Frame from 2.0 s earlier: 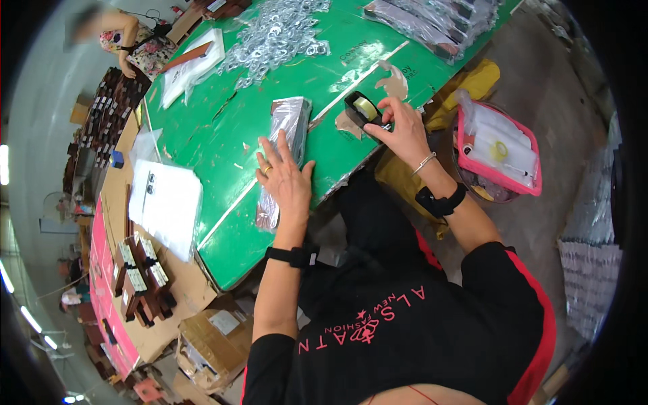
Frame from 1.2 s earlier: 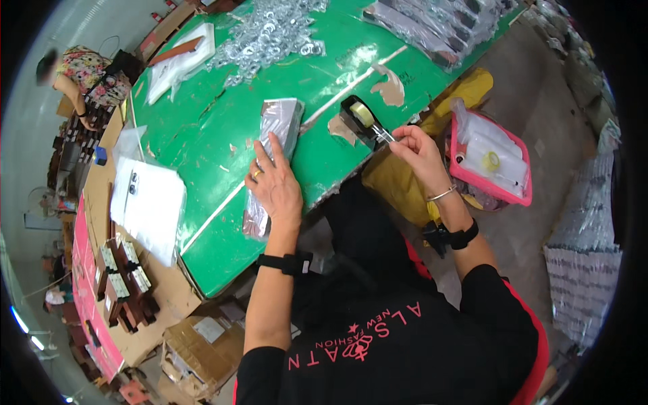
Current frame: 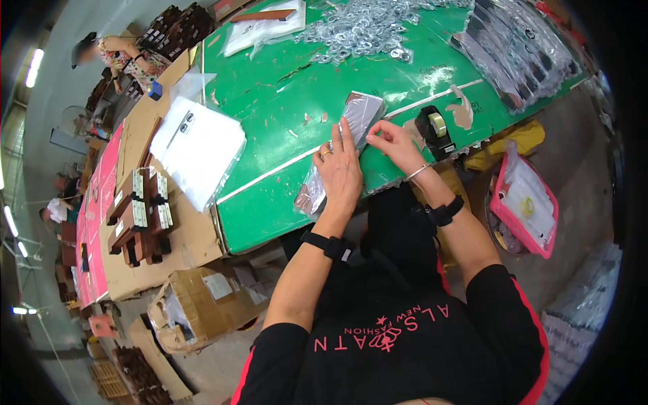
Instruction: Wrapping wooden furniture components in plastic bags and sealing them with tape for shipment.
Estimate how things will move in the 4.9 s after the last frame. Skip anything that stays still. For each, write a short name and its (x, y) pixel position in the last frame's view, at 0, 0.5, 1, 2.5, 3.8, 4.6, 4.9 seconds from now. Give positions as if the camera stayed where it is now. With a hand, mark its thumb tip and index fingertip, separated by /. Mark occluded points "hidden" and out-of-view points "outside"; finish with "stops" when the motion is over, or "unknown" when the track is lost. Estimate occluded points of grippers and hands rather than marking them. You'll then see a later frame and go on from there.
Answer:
plastic-wrapped package of wooden parts: (340, 152) (339, 155) (337, 152) (328, 170) (478, 56) hidden hidden
strip of clear tape: (369, 140) (365, 141) (355, 137) hidden hidden hidden hidden
left hand: (355, 155)/(341, 121) (347, 156)/(363, 126) (348, 150)/(352, 124) (302, 166)/(320, 148) (303, 187)/(299, 175) (172, 315)/(164, 308) (183, 309)/(178, 307)
right hand: (367, 138)/(372, 140) (362, 140)/(367, 140) (356, 139)/(367, 141) (370, 186)/(356, 178) (496, 87)/(500, 72) (359, 153)/(350, 148) (318, 177)/(310, 174)

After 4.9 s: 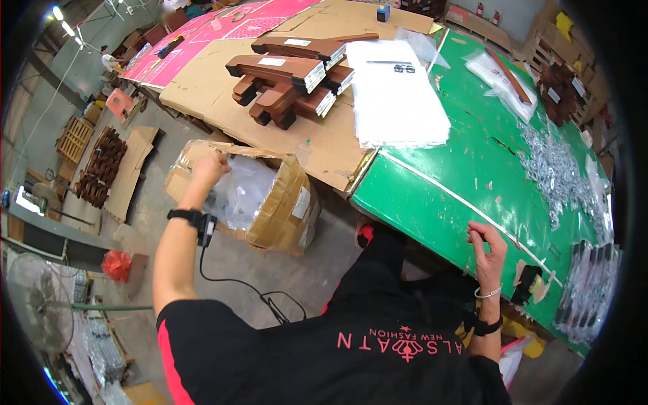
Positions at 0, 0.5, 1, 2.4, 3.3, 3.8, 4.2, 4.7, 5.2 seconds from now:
thin translucent plastic sheet: hidden hidden hidden (507, 196) (470, 209) (472, 201) (489, 201) stops
bundle of brown wooden furniture legs: (275, 69) (275, 69) (275, 69) (275, 69) (275, 69) (275, 69) (281, 67) (280, 71) (482, 174)
left hand: (229, 174)/(226, 168) (253, 179)/(254, 171) (215, 149)/(212, 147) (338, 150)/(370, 109) (419, 229)/(436, 187) (419, 202)/(430, 163) (288, 75)/(288, 85) (307, 83)/(308, 88) (437, 237)/(431, 208)
right hand: (474, 233)/(472, 225) (463, 232)/(459, 226) (466, 226)/(461, 222) (336, 194)/(374, 119) (483, 212)/(486, 211) (450, 226)/(457, 202) (455, 222)/(462, 201) (450, 234)/(457, 216) (441, 210)/(473, 192)

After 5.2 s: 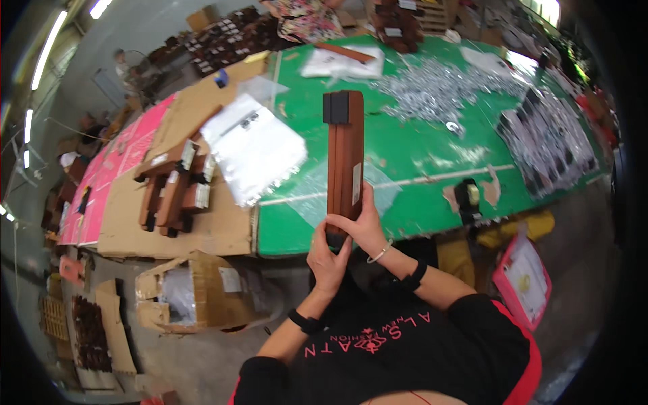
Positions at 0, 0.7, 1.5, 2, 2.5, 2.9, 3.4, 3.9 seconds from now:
thin translucent plastic sheet: (319, 194) (319, 194) (344, 180) (337, 184) (343, 228) (350, 205) (337, 218) (338, 176)
bundle of brown wooden furniture legs: (344, 162) (334, 205) (338, 208) (336, 209) (331, 199) (353, 159) (337, 196) (337, 206)
left hand: (349, 236)/(326, 219) (354, 256)/(354, 237) (347, 241)/(346, 240) (347, 243)/(346, 239) (346, 242)/(347, 236) (341, 200)/(338, 196) (327, 189)/(330, 177) (253, 211)/(253, 205)
right hand: (328, 217)/(351, 180) (364, 216)/(351, 183) (368, 215)/(353, 187) (367, 218)/(353, 189) (363, 211)/(350, 178) (386, 192)/(376, 159) (375, 212)/(362, 175) (370, 216)/(358, 183)

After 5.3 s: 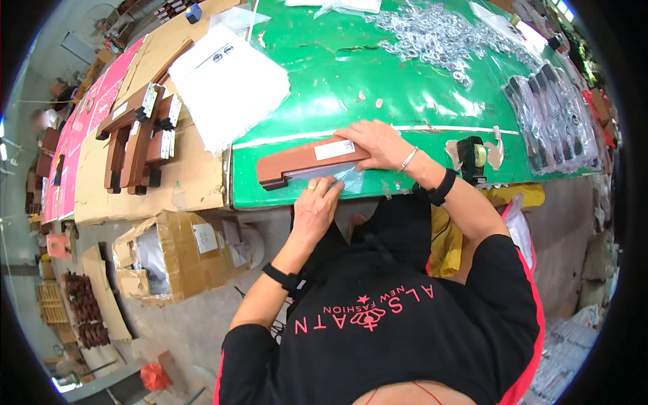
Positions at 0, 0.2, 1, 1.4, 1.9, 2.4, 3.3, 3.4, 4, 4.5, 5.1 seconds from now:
thin translucent plastic sheet: (339, 177) (335, 178) (359, 157) stops
bundle of brown wooden furniture legs: (320, 158) (317, 159) (342, 128) (344, 130) (359, 131) stops
clear plastic bag with printed symbols: hidden hidden (232, 82) (229, 81) (236, 102) (258, 128) (267, 136) stops
left hand: (336, 196)/(340, 184) (314, 185)/(316, 174) (244, 107)/(239, 108) (186, 67)/(192, 73) (229, 90)/(232, 98) (243, 159)/(247, 168) (252, 105)/(288, 75) (276, 100)/(302, 72) unknown
right hand: (359, 170)/(337, 135) (357, 166)/(337, 136) (373, 131)/(372, 102) (368, 127)/(365, 108) (281, 157)/(277, 149) (291, 196)/(278, 190) (444, 111)/(420, 103) (441, 113)/(421, 103) (406, 156)/(393, 146) (425, 161)/(412, 153) (424, 164)/(414, 158)

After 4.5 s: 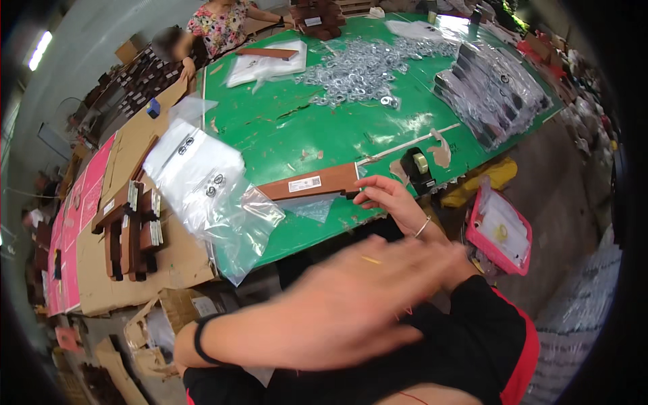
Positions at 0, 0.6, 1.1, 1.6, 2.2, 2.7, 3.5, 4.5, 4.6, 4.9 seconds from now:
thin translucent plastic sheet: (310, 208) (310, 208) (310, 208) (310, 208) (316, 209) (312, 210) (312, 201) (310, 216) (313, 212) (299, 224)
bundle of brown wooden furniture legs: (302, 186) (302, 186) (302, 186) (302, 186) (302, 189) (296, 193) (311, 188) (291, 207) (296, 204) (285, 220)
clear plastic bag with printed symbols: (229, 213) (229, 213) (229, 213) (229, 213) (220, 214) (216, 211) (212, 222) stops
left hand: (401, 336)/(449, 244) (462, 322)/(490, 253) outside/(357, 399) (317, 294)/(320, 265) (263, 244)/(238, 218) (215, 245)/(207, 219) (311, 220)/(307, 205) (293, 222)/(290, 203) (280, 224)/(273, 204) (298, 220)/(292, 206)
right hand: (369, 189)/(357, 186) (370, 191)/(361, 190) (368, 203)/(359, 200) (365, 196)/(358, 185) (328, 194)/(327, 166) (329, 202)/(329, 174) (340, 204)/(335, 193) (326, 220)/(318, 210) (326, 221)/(318, 210) (314, 234)/(308, 219)

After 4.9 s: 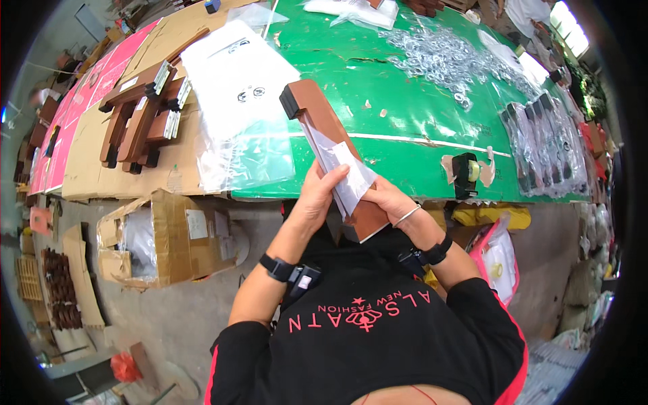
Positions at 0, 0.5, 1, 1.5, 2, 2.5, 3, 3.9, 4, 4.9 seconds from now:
thin translucent plastic sheet: (342, 170) (344, 169) (323, 221) (320, 159) (317, 132) (324, 138) (363, 133) (383, 142) (386, 143) (352, 149)
bundle of brown wooden furniture legs: (334, 159) (336, 160) (322, 217) (318, 157) (314, 119) (322, 121) (362, 120) (380, 123) (382, 125) (346, 128)
clear plastic bag with printed symbols: (246, 132) (246, 132) (254, 127) (293, 147) (291, 104) (309, 99) (361, 125) (374, 121) (375, 123) (346, 139)
left hand: (343, 166)/(338, 148) (332, 176)/(309, 142) (246, 158)/(248, 140) (338, 194)/(345, 166) (343, 182)/(351, 154) (347, 201)/(358, 175) (318, 175)/(317, 147) (230, 106)/(225, 98) (219, 90)/(217, 87) (310, 169)/(310, 157)
right hand: (352, 187)/(346, 168) (358, 188)/(354, 170) (351, 224)/(335, 214) (323, 187)/(316, 189) (318, 173)/(322, 155) (317, 160)/(326, 139) (349, 155)/(363, 135) (385, 162)/(386, 159) (386, 163)/(388, 156) (359, 168)/(358, 146)

